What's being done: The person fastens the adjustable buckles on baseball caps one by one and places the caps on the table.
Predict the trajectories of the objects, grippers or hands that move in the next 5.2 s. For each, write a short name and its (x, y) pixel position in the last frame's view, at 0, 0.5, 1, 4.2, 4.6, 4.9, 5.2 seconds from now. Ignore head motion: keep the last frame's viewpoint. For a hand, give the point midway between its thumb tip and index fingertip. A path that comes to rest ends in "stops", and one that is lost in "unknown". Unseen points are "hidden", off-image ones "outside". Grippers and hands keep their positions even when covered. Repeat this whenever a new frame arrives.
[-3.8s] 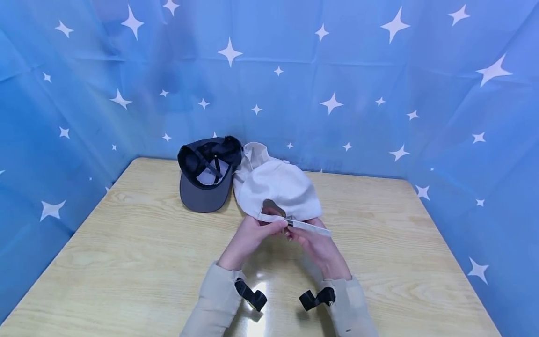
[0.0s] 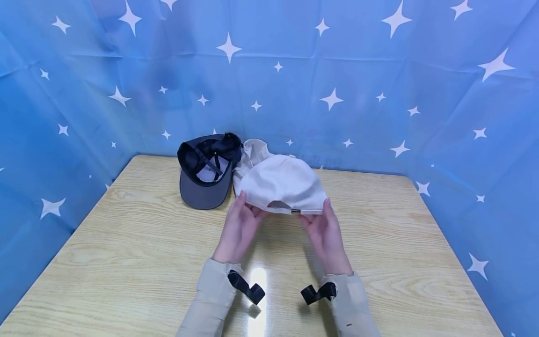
white baseball cap: (282, 184) (286, 199) (294, 214) (341, 205) stops
left hand: (257, 189) (262, 193) (275, 207) (322, 196) stops
right hand: (325, 197) (331, 202) (328, 211) unknown

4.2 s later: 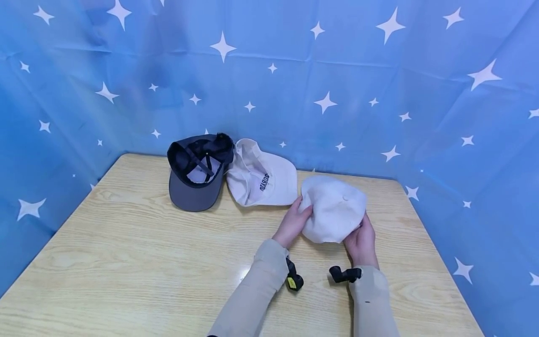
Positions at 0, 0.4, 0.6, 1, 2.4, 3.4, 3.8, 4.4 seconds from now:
white baseball cap: (334, 209) (334, 210) (334, 211) (334, 210) (323, 213) stops
dark gray baseball cap: (199, 170) (199, 170) (199, 170) (199, 170) (199, 170) (199, 170) (196, 170) (187, 172)
left hand: (314, 199) (314, 201) (315, 202) (314, 202) (272, 206) (216, 203) (211, 199) (213, 197)

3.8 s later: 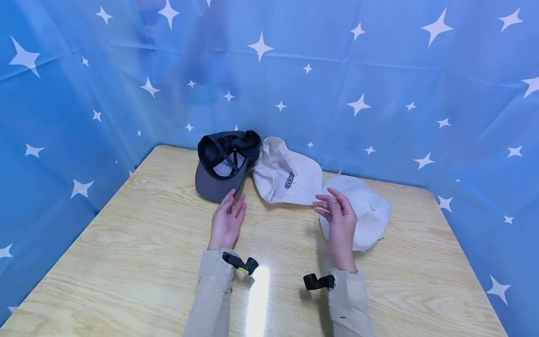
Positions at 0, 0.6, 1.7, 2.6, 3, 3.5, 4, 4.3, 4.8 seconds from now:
dark gray baseball cap: (226, 165) (217, 167) (275, 163) (312, 163) (312, 172) (306, 199) (300, 205) stops
left hand: (239, 194) (240, 192) (291, 209) (285, 203) (274, 193) (269, 189) (264, 191) (270, 191) (274, 194)
right hand: (338, 193) (330, 198) (320, 196) (326, 206) (322, 209) unknown

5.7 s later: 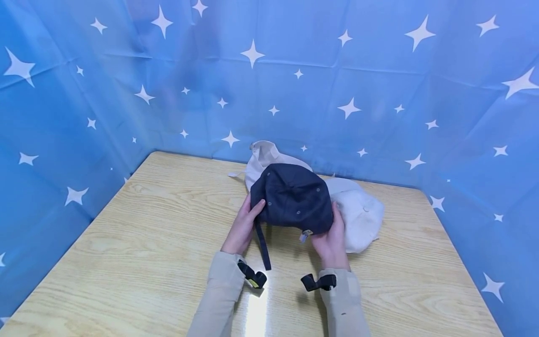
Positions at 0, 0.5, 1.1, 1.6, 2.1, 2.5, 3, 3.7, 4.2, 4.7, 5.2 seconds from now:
dark gray baseball cap: (291, 198) (293, 194) (290, 198) (291, 196) (289, 193) (287, 193) (287, 192) stops
left hand: (269, 192) (274, 201) (285, 225) (291, 243) (289, 239) (289, 229) (291, 222) (293, 216) (298, 222) (299, 218) (297, 215)
right hand: (334, 198) (337, 196) (324, 207) (322, 205) (313, 207) (309, 211) stops

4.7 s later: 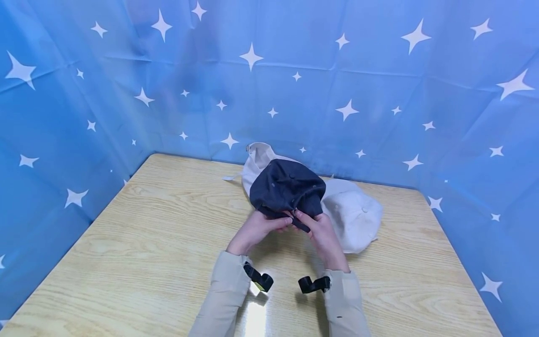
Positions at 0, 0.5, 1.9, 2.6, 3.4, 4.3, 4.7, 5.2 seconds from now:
left hand: (298, 219) (295, 215) (290, 207) (291, 207) (294, 208) (297, 210) (297, 210) (293, 209)

